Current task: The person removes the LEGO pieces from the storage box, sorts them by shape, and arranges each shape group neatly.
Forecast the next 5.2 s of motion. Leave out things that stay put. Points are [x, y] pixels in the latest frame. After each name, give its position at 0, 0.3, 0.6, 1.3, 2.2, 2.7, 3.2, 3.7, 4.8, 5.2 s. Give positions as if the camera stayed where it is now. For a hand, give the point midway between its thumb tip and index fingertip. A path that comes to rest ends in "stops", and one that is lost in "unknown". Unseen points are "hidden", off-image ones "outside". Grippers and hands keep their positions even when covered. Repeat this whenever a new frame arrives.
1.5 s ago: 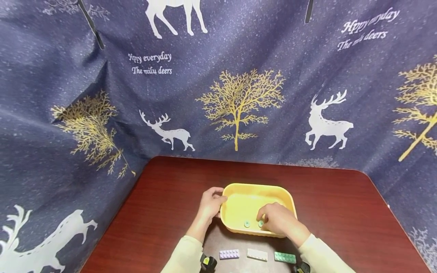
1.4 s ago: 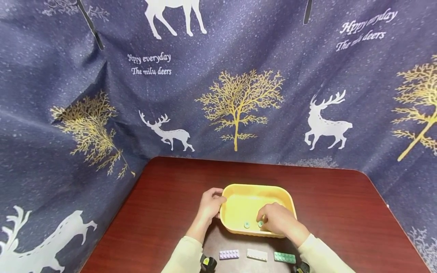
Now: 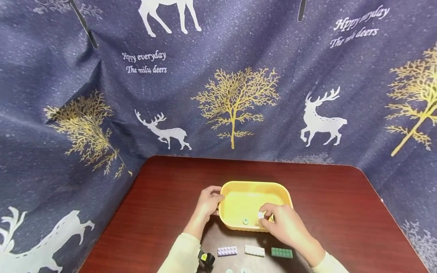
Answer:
pale round LEGO piece: [261, 215] [261, 221] [263, 231] [261, 250] [261, 271] stops
right hand: [259, 218] [260, 224] [260, 235] [258, 255] outside outside [261, 272] [260, 245] [262, 214] [265, 215]

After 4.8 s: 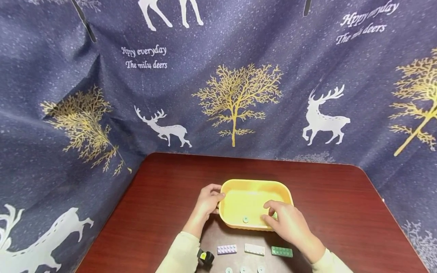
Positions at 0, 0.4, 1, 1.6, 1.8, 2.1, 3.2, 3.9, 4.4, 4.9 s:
light green round LEGO piece: hidden hidden hidden hidden hidden [270, 211] [268, 211] [275, 220] [277, 233] [280, 246]
right hand: [262, 214] [265, 214] [271, 213] [274, 214] [274, 215] [268, 213] [264, 215] [271, 223] [273, 237] [275, 249]

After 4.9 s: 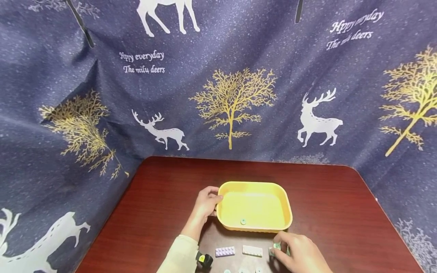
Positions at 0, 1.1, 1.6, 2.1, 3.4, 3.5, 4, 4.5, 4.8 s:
light green round LEGO piece: [277, 246] [275, 265] stops
right hand: [272, 249] [270, 272] outside outside [253, 230] [251, 228] [246, 219] [243, 216] [242, 218]

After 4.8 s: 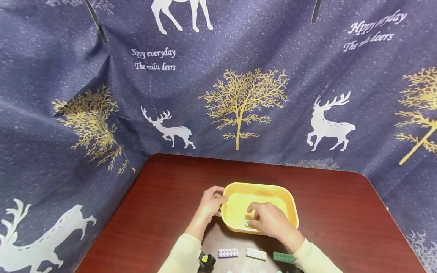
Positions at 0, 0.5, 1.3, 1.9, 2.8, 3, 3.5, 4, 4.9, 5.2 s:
green round LEGO piece: [247, 224] hidden hidden [247, 218] [255, 209] [258, 210] [264, 212] [271, 215] [288, 231] [291, 241]
right hand: [248, 220] [245, 220] [245, 222] [246, 221] [251, 211] [253, 212] [259, 215] [266, 218] [284, 235] [287, 245]

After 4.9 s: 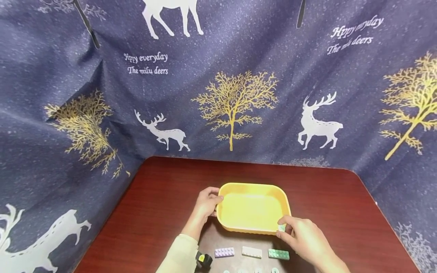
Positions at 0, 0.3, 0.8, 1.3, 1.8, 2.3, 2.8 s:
green round LEGO piece: [281, 227] [284, 237] [288, 246] [292, 260] [292, 266] [293, 270] [293, 270]
right hand: [277, 231] [280, 241] [283, 251] [289, 266] [289, 272] stops

